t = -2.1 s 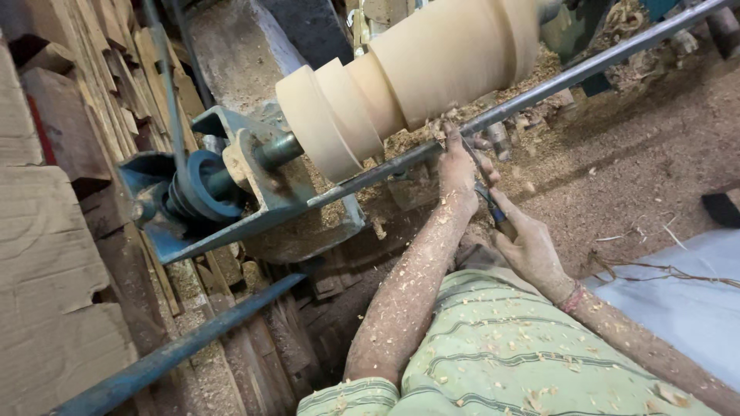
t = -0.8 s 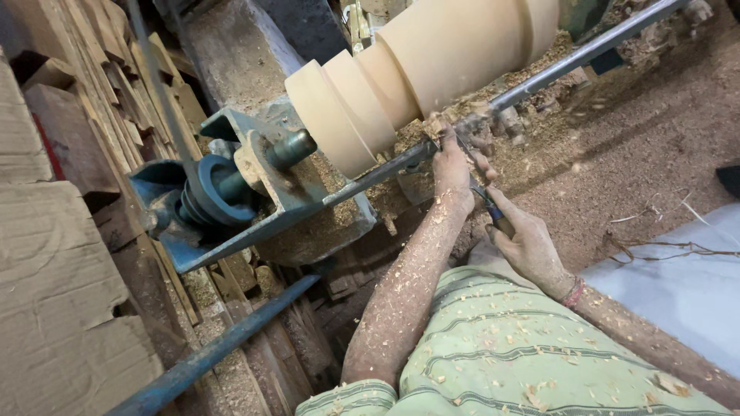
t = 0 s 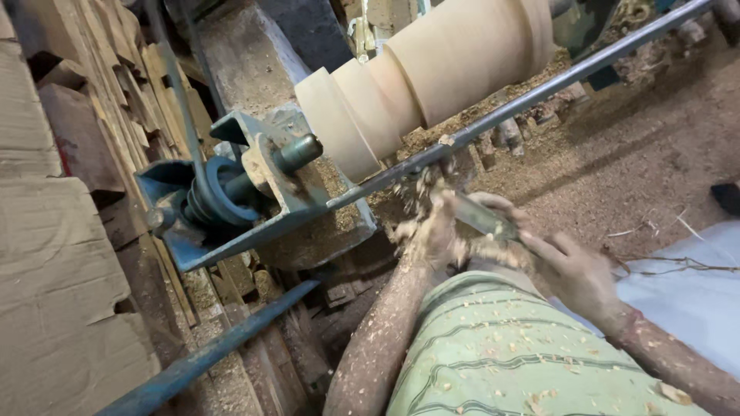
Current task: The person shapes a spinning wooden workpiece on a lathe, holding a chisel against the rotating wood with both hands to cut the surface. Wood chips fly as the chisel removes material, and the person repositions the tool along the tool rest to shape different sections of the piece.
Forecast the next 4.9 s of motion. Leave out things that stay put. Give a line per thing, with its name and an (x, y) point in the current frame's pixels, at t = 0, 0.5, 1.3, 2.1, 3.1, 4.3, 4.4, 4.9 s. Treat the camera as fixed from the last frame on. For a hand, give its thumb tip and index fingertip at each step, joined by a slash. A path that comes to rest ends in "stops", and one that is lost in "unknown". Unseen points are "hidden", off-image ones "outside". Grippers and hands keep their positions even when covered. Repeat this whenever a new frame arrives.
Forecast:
blue-collared wood chisel: (491, 223) (479, 189) (470, 193) (487, 188) (495, 183) (500, 177) (500, 179) (486, 183)
left hand: (436, 190)/(504, 207) (443, 133)/(484, 154) (431, 141)/(473, 163) (446, 129)/(490, 155) (455, 126)/(493, 137) (458, 121)/(496, 141) (462, 126)/(495, 138) (447, 132)/(484, 150)
right hand: (534, 266)/(520, 233) (493, 237)/(495, 190) (486, 243)/(489, 198) (505, 236)/(502, 193) (515, 230)/(512, 186) (521, 225)/(516, 179) (521, 226)/(517, 181) (508, 233)/(502, 187)

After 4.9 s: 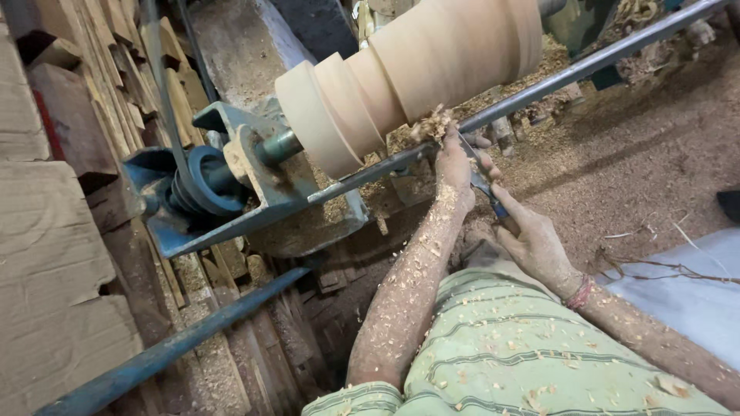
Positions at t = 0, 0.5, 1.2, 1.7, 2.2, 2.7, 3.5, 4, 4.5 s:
blue-collared wood chisel: (481, 180) (474, 186) (504, 174) (481, 186) (471, 189) (466, 194) (482, 186) (472, 187) (466, 192)
left hand: (445, 126)/(482, 146) (436, 128)/(476, 151) (476, 117)/(507, 131) (444, 128)/(480, 149) (436, 132)/(474, 153) (439, 135)/(473, 157) (451, 128)/(484, 149) (440, 128)/(470, 148) (436, 139)/(468, 160)
right hand: (500, 231)/(498, 185) (488, 235)/(489, 189) (514, 226)/(522, 179) (497, 235)/(497, 189) (488, 239)/(486, 189) (484, 240)/(483, 194) (494, 235)/(498, 188) (488, 238)/(488, 190) (483, 244)/(485, 196)

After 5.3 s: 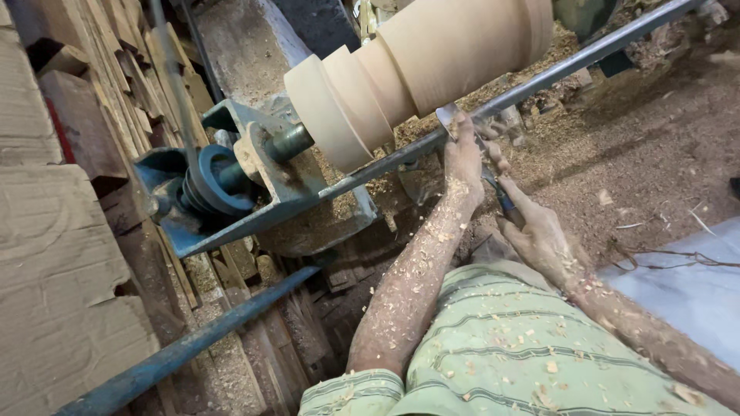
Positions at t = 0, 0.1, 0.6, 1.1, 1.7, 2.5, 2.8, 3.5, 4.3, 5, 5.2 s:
blue-collared wood chisel: (488, 173) (485, 174) (476, 179) (471, 181) (485, 175) (473, 179) (467, 179) (490, 172) (475, 178) (501, 168) (491, 170)
left hand: (457, 113)/(489, 137) (457, 113)/(489, 138) (440, 121)/(472, 136) (442, 126)/(474, 147) (456, 113)/(488, 135) (441, 118)/(477, 140) (434, 126)/(460, 137) (453, 108)/(490, 135) (434, 119)/(475, 141) (471, 100)/(505, 125) (460, 106)/(494, 134)
right hand: (500, 223)/(504, 176) (503, 225)/(504, 179) (493, 227)/(492, 180) (490, 229)/(489, 180) (502, 226)/(503, 175) (494, 221)/(487, 177) (491, 229)/(486, 182) (502, 220)/(507, 174) (491, 226)/(491, 178) (507, 215)/(515, 167) (500, 218)/(507, 171)

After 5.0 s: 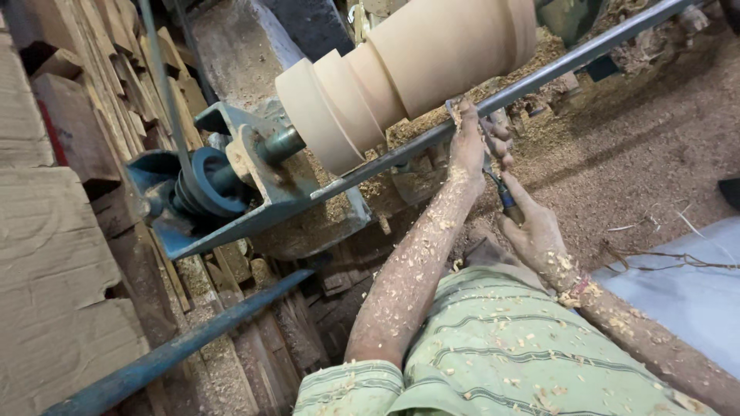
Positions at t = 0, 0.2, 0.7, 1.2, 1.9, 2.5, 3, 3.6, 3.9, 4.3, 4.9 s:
blue-collared wood chisel: (493, 171) (482, 173) (474, 177) (468, 178) (458, 181) (486, 168) (475, 177) (486, 177) (491, 179) (487, 174) (478, 178)
left hand: (461, 104)/(496, 129) (452, 110)/(486, 137) (440, 118)/(473, 141) (433, 117)/(470, 144) (418, 128)/(468, 151) (457, 112)/(490, 135) (442, 126)/(475, 147) (460, 120)/(487, 138) (465, 124)/(497, 146) (449, 116)/(486, 136) (439, 122)/(480, 144)
right hand: (499, 217)/(506, 170) (492, 220)/(498, 173) (485, 225)/(491, 178) (486, 230)/(485, 180) (489, 228)/(483, 188) (499, 215)/(501, 168) (498, 226)/(488, 180) (498, 223)/(501, 178) (506, 231)/(510, 182) (504, 223)/(505, 177) (498, 227)/(497, 182)

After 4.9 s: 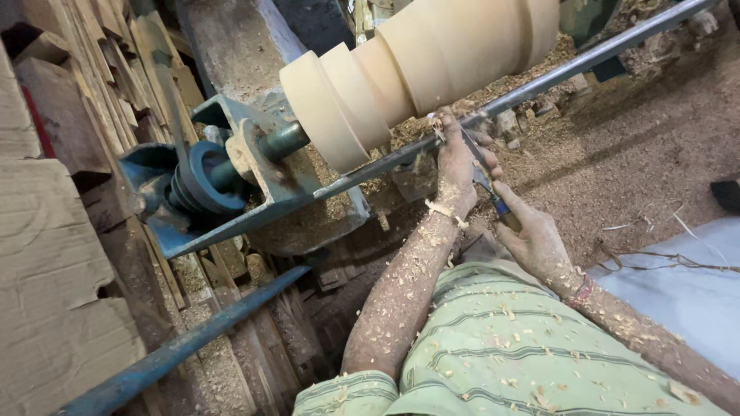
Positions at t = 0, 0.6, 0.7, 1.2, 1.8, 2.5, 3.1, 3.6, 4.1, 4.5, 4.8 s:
blue-collared wood chisel: (481, 177) (474, 179) (463, 180) (492, 166) (479, 175) (471, 179) (480, 176) (494, 179) (492, 175) (484, 179) (482, 178)
left hand: (444, 119)/(485, 142) (436, 119)/(474, 139) (428, 128)/(470, 141) (461, 112)/(493, 129) (441, 114)/(479, 137) (433, 124)/(471, 147) (444, 119)/(477, 140) (462, 117)/(498, 144) (458, 111)/(492, 138) (451, 118)/(484, 144) (448, 117)/(483, 140)
right hand: (500, 227)/(500, 181) (493, 226)/(491, 181) (493, 225)/(486, 186) (502, 217)/(509, 171) (497, 225)/(497, 179) (488, 229)/(488, 181) (497, 225)/(495, 178) (502, 229)/(509, 185) (502, 225)/(505, 177) (495, 226)/(499, 178) (497, 226)/(499, 179)

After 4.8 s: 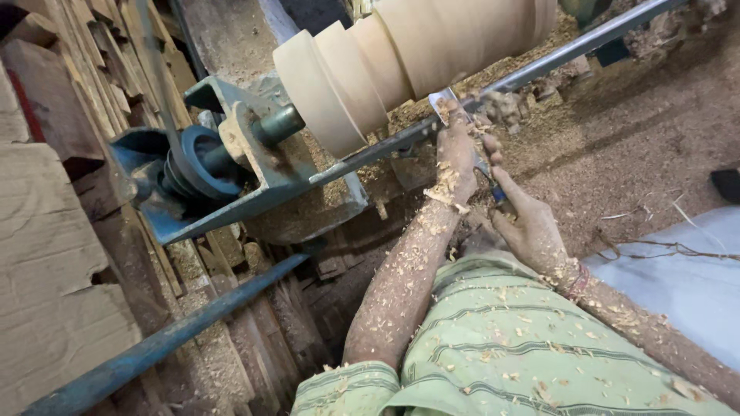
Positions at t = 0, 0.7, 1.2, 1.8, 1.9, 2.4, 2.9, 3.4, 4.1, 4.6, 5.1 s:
blue-collared wood chisel: (482, 165) (490, 161) (477, 164) (467, 168) (464, 169) (482, 165) (491, 161) (489, 159) (490, 160) (489, 165) (481, 167)
left hand: (448, 102)/(483, 126) (464, 103)/(497, 123) (451, 108)/(480, 131) (438, 110)/(470, 130) (437, 112)/(469, 132) (459, 105)/(486, 131) (465, 101)/(492, 120) (463, 98)/(492, 120) (458, 96)/(494, 119) (459, 101)/(496, 129) (447, 104)/(486, 130)
right hand: (496, 214)/(499, 166) (502, 214)/(510, 164) (486, 216)/(494, 164) (479, 219)/(483, 168) (481, 223)/(483, 171) (499, 220)/(502, 172) (497, 211)/(504, 158) (501, 212)/(506, 160) (513, 216)/(509, 163) (505, 219)/(510, 168) (498, 218)/(499, 165)

